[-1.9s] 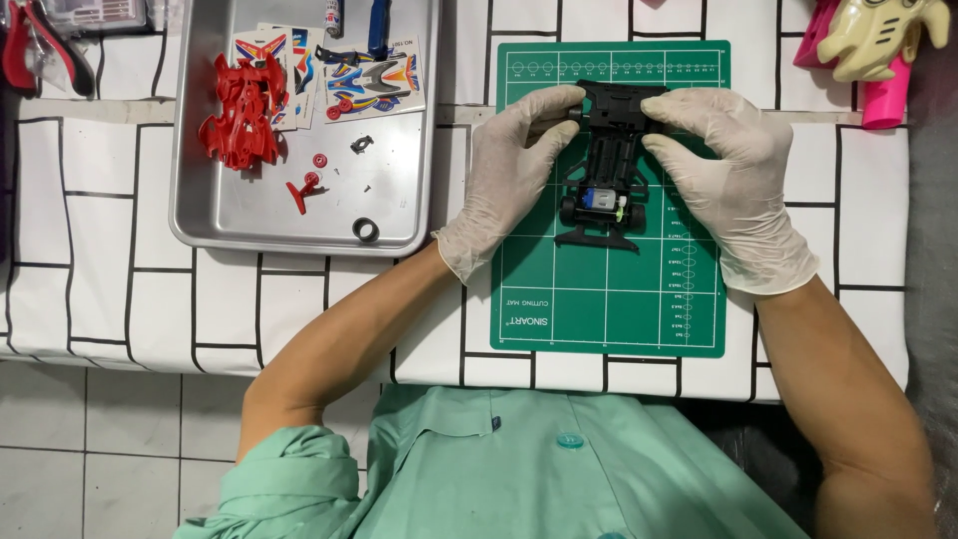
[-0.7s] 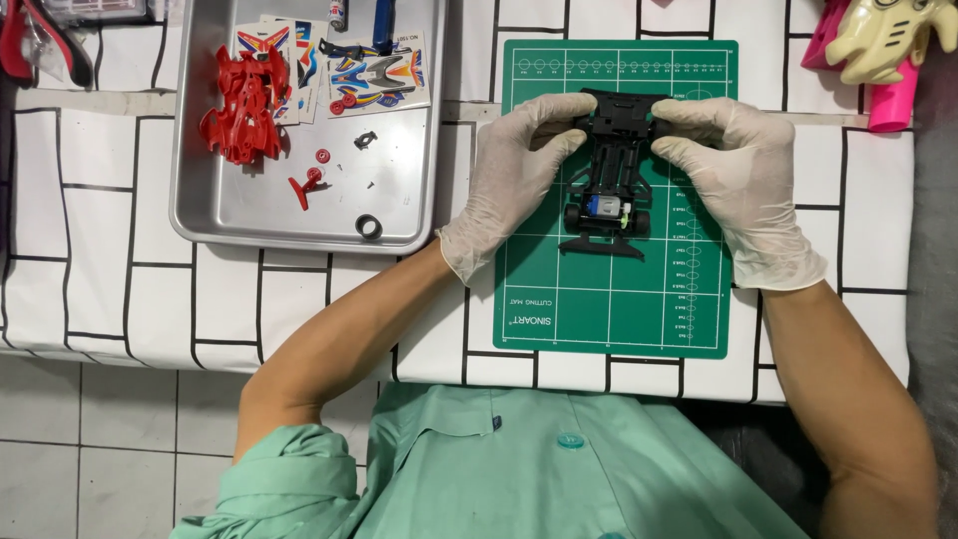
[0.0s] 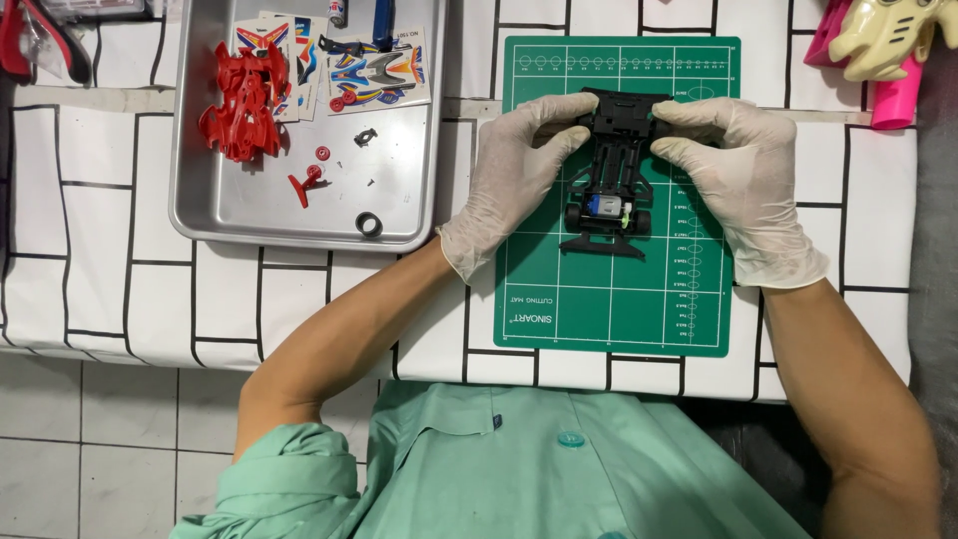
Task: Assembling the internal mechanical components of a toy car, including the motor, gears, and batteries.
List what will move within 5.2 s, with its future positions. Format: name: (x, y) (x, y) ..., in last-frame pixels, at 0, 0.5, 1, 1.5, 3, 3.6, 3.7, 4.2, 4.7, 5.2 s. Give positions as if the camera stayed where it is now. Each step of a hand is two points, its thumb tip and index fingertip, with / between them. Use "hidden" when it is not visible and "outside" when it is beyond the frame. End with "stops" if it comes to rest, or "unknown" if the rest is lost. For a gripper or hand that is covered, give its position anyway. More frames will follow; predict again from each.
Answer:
black toy car chassis: (612, 172) (614, 173) (613, 174) (613, 176) (624, 178) (650, 185) stops
black rubber tire: (368, 225) (368, 225) (368, 225) (368, 225) (368, 225) (361, 215) (360, 214) (354, 205) (593, 129) (612, 133)
left hand: (587, 131)/(594, 100) (585, 141)/(593, 107) (588, 137)/(592, 105) (587, 140)/(592, 107) (609, 142)/(612, 105) (476, 170)/(447, 173) (412, 201)/(383, 185) (376, 219)/(361, 211) (594, 146)/(608, 109) (610, 153)/(614, 114)
right hand: (652, 140)/(664, 105) (654, 140)/(664, 105) (650, 140)/(660, 109) (651, 140)/(660, 109) (626, 144)/(650, 72) (628, 144)/(663, 82) stops

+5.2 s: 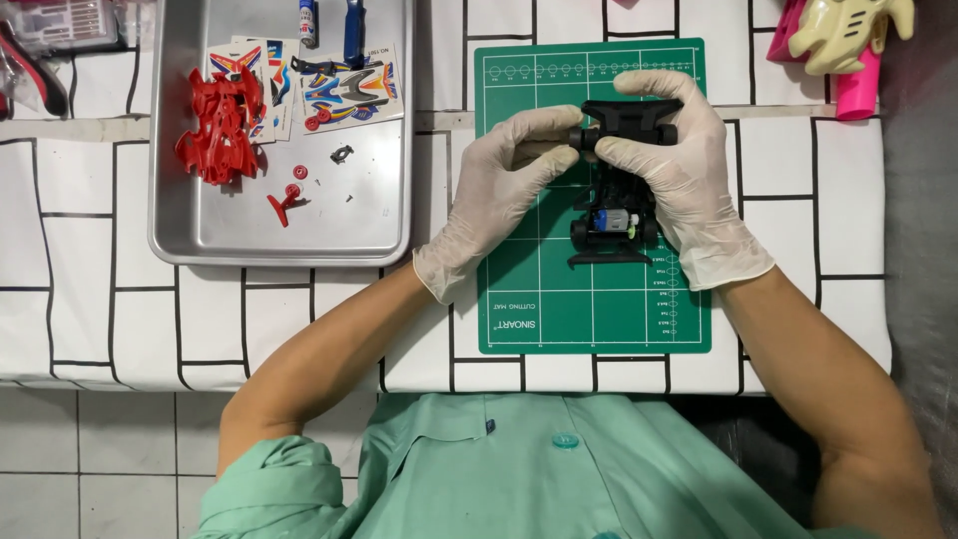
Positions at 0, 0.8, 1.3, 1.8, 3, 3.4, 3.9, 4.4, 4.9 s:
black toy car chassis: (621, 183) (616, 188) (616, 188) (616, 190) (611, 188) (611, 191) stops
black rubber tire: (576, 138) (576, 145) (577, 146) (577, 148) (577, 144) (577, 148) (579, 150) (577, 150) (575, 157)
left hand: (576, 157)/(577, 119) (574, 162)/(573, 128) (571, 160)/(575, 128) (572, 161)/(573, 129) (566, 151)/(569, 120) (570, 157)/(570, 130) (572, 163)/(573, 132) (569, 167)/(568, 136) (573, 172)/(567, 144)
right hand: (593, 146)/(625, 85) (586, 153)/(618, 96) (587, 157)/(616, 102) (588, 157)/(618, 106) (588, 153)/(617, 96) (586, 156)/(615, 99) (586, 158)/(616, 99) (587, 157)/(617, 94) (585, 164)/(611, 101)

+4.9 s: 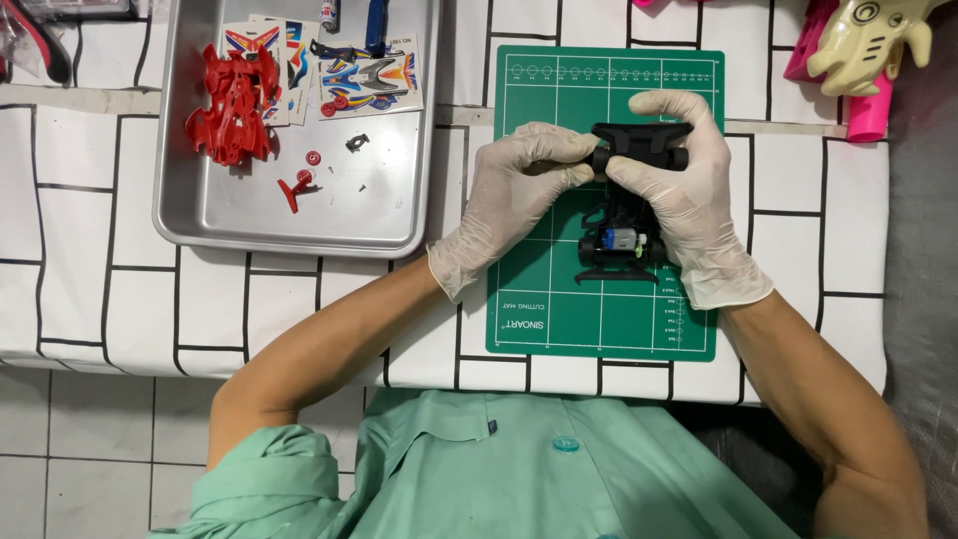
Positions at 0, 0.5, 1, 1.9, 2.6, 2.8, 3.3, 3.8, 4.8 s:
black toy car chassis: (627, 201) (626, 203) (625, 194) (612, 189) (616, 193) (620, 201) (620, 200) (606, 192) (610, 199)
black rubber tire: (599, 160) (599, 161) (599, 148) (585, 143) (590, 148) (597, 152) (599, 149) (581, 139) (579, 147)
left hand: (595, 175)/(591, 147) (596, 178)/(593, 150) (595, 160)/(599, 137) (595, 157)/(584, 131) (602, 171)/(592, 135) (607, 178)/(597, 141) (597, 168)/(597, 139) (580, 155)/(582, 123) (410, 39)/(405, 36)
right hand: (608, 168)/(638, 107) (607, 168)/(635, 110) (615, 155)/(641, 96) (642, 147)/(647, 105) (632, 150)/(642, 89) (617, 164)/(634, 95) (607, 168)/(633, 89) (650, 140)/(639, 113) (657, 136)/(655, 97)

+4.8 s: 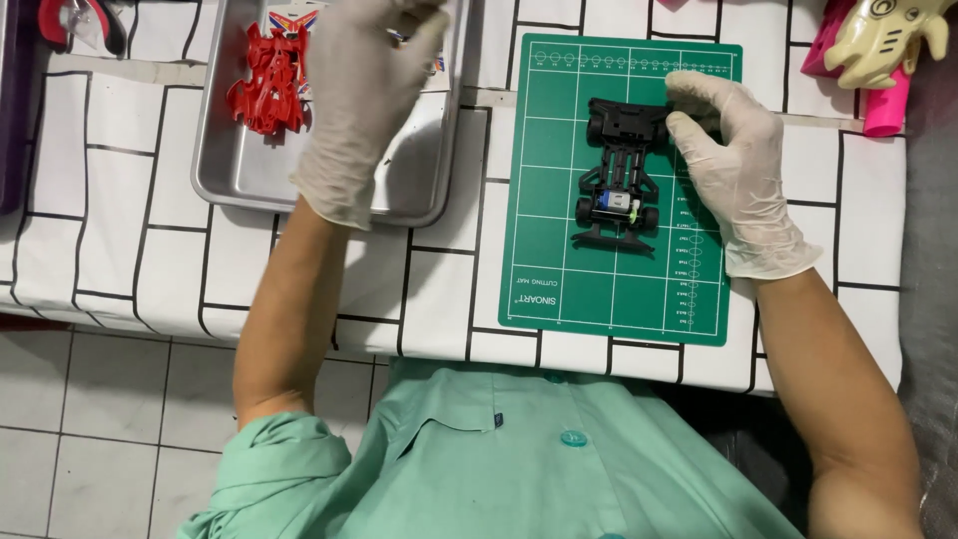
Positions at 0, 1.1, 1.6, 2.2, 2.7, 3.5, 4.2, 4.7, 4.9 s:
blue and white AA battery: hidden hidden hidden (557, 29) (645, 133) (657, 153) (635, 168) (632, 163) (630, 160)
blue and white AA battery: hidden hidden hidden (543, 70) (618, 122) hidden hidden hidden hidden
left hand: (442, 13)/(438, 10) (425, 60)/(405, 59) outside (550, 46)/(542, 24) (648, 126)/(651, 92) (599, 143)/(594, 77) (603, 149)/(609, 94) stops
right hand: (672, 117)/(671, 78) (681, 118)/(680, 77) (688, 116)/(688, 73) (693, 114)/(696, 77) (632, 161)/(660, 104) (654, 174)/(662, 149) (630, 188)/(638, 163) (629, 182)/(630, 159) (627, 177)/(632, 158)

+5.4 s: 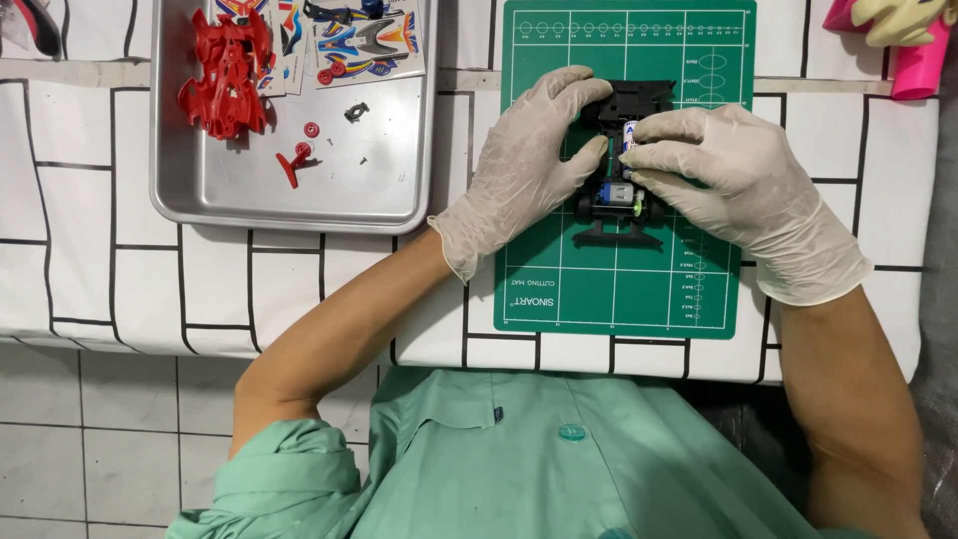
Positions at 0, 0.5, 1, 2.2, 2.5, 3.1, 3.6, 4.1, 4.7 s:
blue and white AA battery: hidden hidden hidden (573, 84) (603, 109) (620, 147) (643, 122) (626, 141) (611, 163)
left hand: (601, 138)/(607, 87) (602, 141)/(610, 108) (626, 186)/(628, 170) (578, 94)/(600, 32) (612, 122)/(593, 15) (630, 157)/(602, 28) (591, 121)/(593, 36) (593, 138)/(596, 53) (599, 142)/(596, 56)
right hand: (632, 168)/(628, 159) (638, 164)/(636, 147) (634, 155)/(635, 144) (659, 121)/(655, 123) (650, 130)/(658, 109) (629, 153)/(627, 123) (660, 130)/(663, 106) (654, 117)/(641, 85) (611, 151)/(617, 104)

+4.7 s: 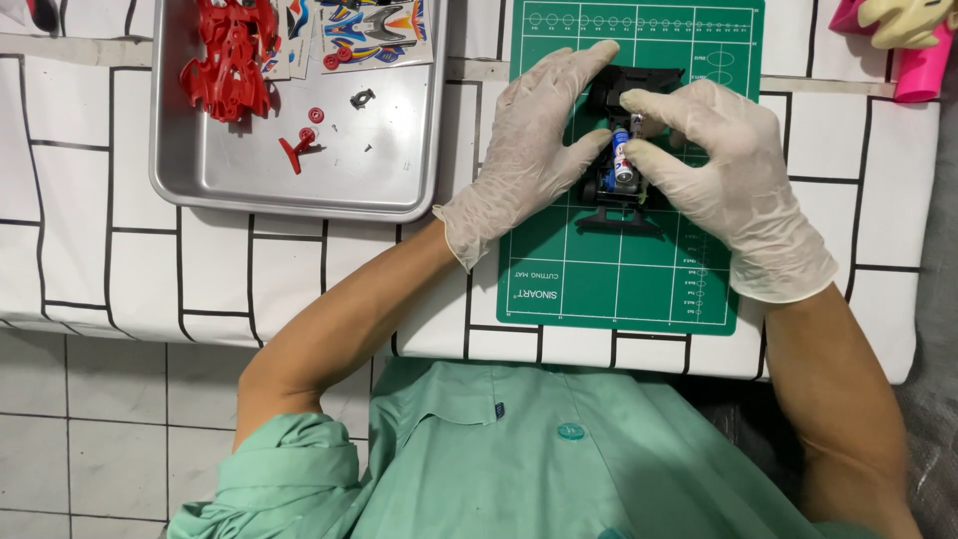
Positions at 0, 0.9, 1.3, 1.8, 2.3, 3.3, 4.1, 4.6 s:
black toy car chassis: (626, 150) (628, 152) (626, 152) (627, 153) (625, 153) (638, 160) (646, 157) (646, 163)
black rubber tire: hidden (597, 102) (597, 102) (598, 102) (598, 104) (611, 108) (614, 111) (612, 122)
blue and white AA battery: (621, 156) (621, 140) (620, 136) (619, 137) (619, 139) (628, 152) (634, 151) (635, 161)
left hand: (607, 137)/(608, 48) (613, 133)/(612, 51) (607, 135)/(614, 60) (611, 137)/(611, 60) (606, 139)/(614, 63) (640, 149)/(617, 63) (658, 164)/(620, 36) (660, 169)/(629, 45)
right hand: (622, 144)/(629, 96) (617, 154)/(616, 133) (610, 158)/(620, 152) (618, 144)/(607, 149) (608, 158)/(617, 152) (697, 101)/(691, 55) (673, 121)/(681, 66) (665, 126)/(678, 70)

